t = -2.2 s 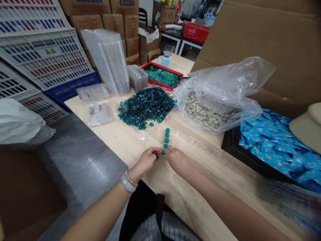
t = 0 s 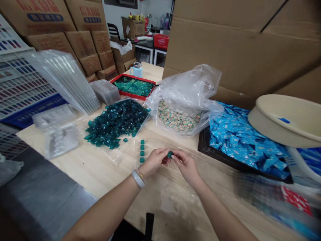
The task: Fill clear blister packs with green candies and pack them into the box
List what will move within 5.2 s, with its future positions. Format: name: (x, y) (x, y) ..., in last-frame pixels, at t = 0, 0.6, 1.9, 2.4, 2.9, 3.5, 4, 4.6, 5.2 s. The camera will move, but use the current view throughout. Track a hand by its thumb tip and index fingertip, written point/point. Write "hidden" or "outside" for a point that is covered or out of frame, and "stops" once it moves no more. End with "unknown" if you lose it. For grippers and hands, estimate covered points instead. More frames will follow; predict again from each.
green square candy: hidden hidden hidden (112, 129) (128, 141) (174, 152) (169, 157) stops
left hand: (169, 149)/(172, 157) (164, 163)/(167, 162) (120, 138)/(126, 136) (108, 132)/(113, 136) (121, 138)/(126, 136) (136, 142)/(137, 143) unknown
right hand: (173, 156)/(170, 153) (166, 153)/(165, 153) (132, 137)/(133, 136) (114, 120)/(111, 118) (128, 141)/(128, 141) (176, 152)/(177, 154) (172, 157)/(167, 156) (140, 115)/(137, 113) (132, 121)/(131, 119)

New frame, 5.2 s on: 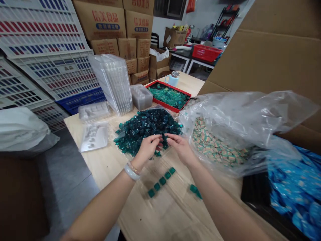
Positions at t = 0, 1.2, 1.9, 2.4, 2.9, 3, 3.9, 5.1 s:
green square candy: (164, 137) (209, 197) stops
green square candy: hidden (196, 201) (210, 213) (216, 221) (216, 225) (217, 227) outside (209, 202)
left hand: (160, 141)/(162, 138) (211, 218)/(212, 211) (219, 225)/(227, 220) (221, 230)/(223, 227) (226, 232)/(223, 225) (226, 233)/(225, 230) outside (214, 213)/(216, 206)
right hand: (168, 139)/(165, 134) (213, 204)/(212, 203) (224, 226)/(218, 225) (227, 235)/(220, 235) outside outside outside (219, 213)/(212, 206)

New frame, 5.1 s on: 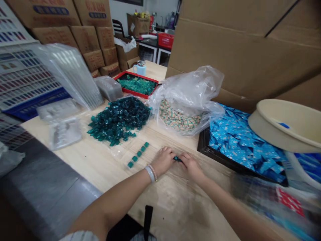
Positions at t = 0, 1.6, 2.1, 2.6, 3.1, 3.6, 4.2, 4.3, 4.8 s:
green square candy: hidden hidden hidden (142, 131) (175, 158) (174, 160) (176, 157) (179, 155) (182, 160)

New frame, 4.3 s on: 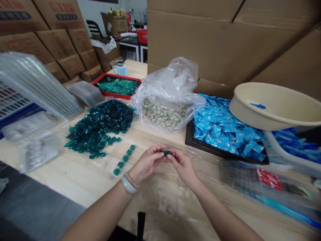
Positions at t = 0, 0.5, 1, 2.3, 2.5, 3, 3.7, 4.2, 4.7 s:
green square candy: (167, 153) (170, 157) (175, 158) stops
green square candy: hidden hidden (160, 168) (154, 188) (154, 192) stops
green square candy: hidden hidden hidden (145, 187) (148, 185) (153, 185) (156, 188) (152, 182) (152, 182)
left hand: (167, 153)/(166, 148) (152, 153)/(153, 148) (158, 171)/(160, 174) (143, 194)/(147, 183) (146, 192)/(148, 183) (155, 191)/(155, 183) (151, 204)/(156, 191) (139, 193)/(139, 179) (101, 161)/(101, 159)
right hand: (168, 157)/(165, 153) (164, 162)/(168, 164) (161, 171)/(162, 172) (151, 192)/(151, 191) (150, 188)/(149, 191) (156, 188)/(156, 191) (160, 203)/(155, 203) (159, 196)/(154, 192) (106, 145)/(109, 143)

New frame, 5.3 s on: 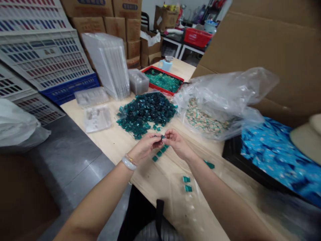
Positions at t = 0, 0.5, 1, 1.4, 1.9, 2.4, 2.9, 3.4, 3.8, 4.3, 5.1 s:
green square candy: (163, 137) (211, 200) (201, 211) (189, 194) stops
green square candy: hidden hidden hidden (185, 188) (196, 193) (204, 203) (189, 205) (192, 206) stops
green square candy: hidden hidden hidden hidden hidden hidden hidden hidden (156, 122) (167, 130) (192, 217)
left hand: (163, 138)/(164, 138) (218, 207)/(211, 211) (208, 211)/(201, 213) (192, 197)/(193, 189) (201, 201)/(201, 192) (210, 204)/(205, 207) (181, 149)/(182, 149) (158, 114)/(157, 111) (155, 123)/(157, 124) (171, 131)/(168, 136) (169, 124)/(166, 123)
right hand: (163, 139)/(166, 134) (214, 208)/(209, 196) (204, 215)/(200, 209) (194, 200)/(189, 200) (200, 196)/(199, 197) (210, 213)/(206, 207) (195, 211)/(191, 210) (206, 193)/(203, 195) (157, 123)/(156, 122) (169, 131)/(168, 130) (204, 225)/(196, 219)

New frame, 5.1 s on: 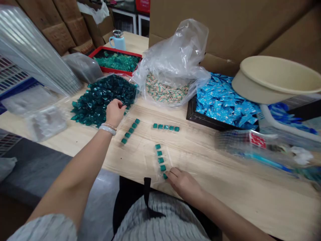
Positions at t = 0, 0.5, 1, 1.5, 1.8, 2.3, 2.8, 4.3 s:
green square candy: (165, 176) (163, 178) (162, 179) (160, 180) (160, 180) (160, 180) (160, 180) hidden
green square candy: (122, 106) (154, 160) (149, 158) (126, 137) (118, 128) (159, 138) (205, 147) (186, 151)
left hand: (126, 106)/(123, 106) (157, 163)/(154, 162) (155, 162)/(154, 158) (129, 138)/(130, 136) (123, 129)/(124, 127) (157, 139)/(164, 138) (192, 153)/(191, 157) (179, 171)/(176, 168)
right hand: (170, 178)/(165, 177) (166, 183)/(162, 181) (165, 158)/(165, 159) (130, 97)/(128, 98) (119, 128)/(120, 130) (162, 138)/(160, 140) (205, 150)/(202, 148) (187, 155)/(186, 150)

